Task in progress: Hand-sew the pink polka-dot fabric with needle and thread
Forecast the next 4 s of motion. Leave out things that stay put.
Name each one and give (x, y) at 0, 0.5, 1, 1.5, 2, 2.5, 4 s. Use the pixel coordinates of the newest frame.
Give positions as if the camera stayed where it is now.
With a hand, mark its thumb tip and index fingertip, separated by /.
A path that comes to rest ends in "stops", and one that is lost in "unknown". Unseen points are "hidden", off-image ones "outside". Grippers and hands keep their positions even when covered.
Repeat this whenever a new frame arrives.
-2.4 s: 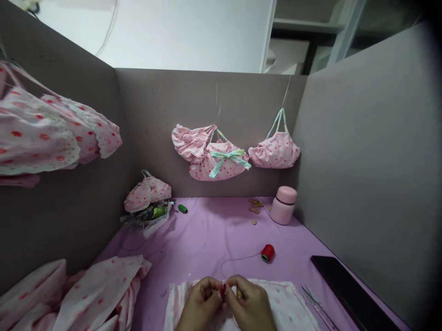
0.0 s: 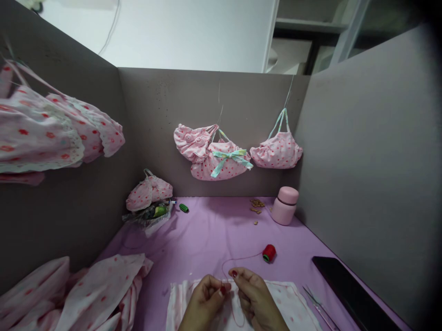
left hand: (229, 288)/(220, 293) (225, 282)/(218, 289) (223, 279)/(217, 287) (227, 286)/(221, 293) (229, 287)/(222, 293) (229, 290)/(223, 295) (232, 290)/(224, 296)
right hand: (231, 270)/(231, 276) (221, 287)/(218, 284) (229, 287)/(222, 297) (228, 283)/(225, 290) stops

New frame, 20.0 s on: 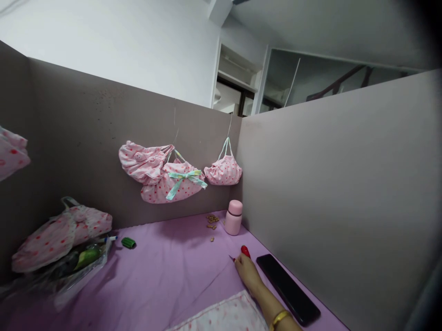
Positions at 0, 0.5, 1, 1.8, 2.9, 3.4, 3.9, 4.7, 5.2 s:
sewing needle: hidden hidden (176, 323) outside (169, 326) (164, 323) (168, 327) outside (190, 322)
length of red thread: hidden hidden (199, 305) (202, 297) (226, 310) (211, 311) (222, 303) stops

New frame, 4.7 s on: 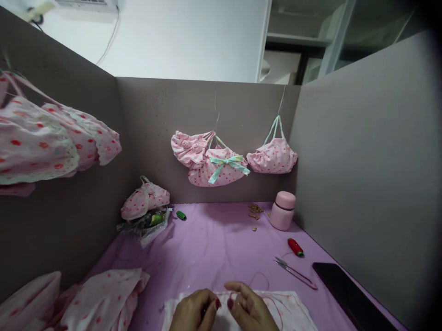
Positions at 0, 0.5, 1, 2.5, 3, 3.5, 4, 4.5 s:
sewing needle: (218, 298) (231, 294) (228, 299) hidden (229, 304) (227, 304) (231, 297) (229, 305)
right hand: (227, 297)/(226, 301) (229, 297)/(234, 309) (223, 301)/(233, 315) unknown

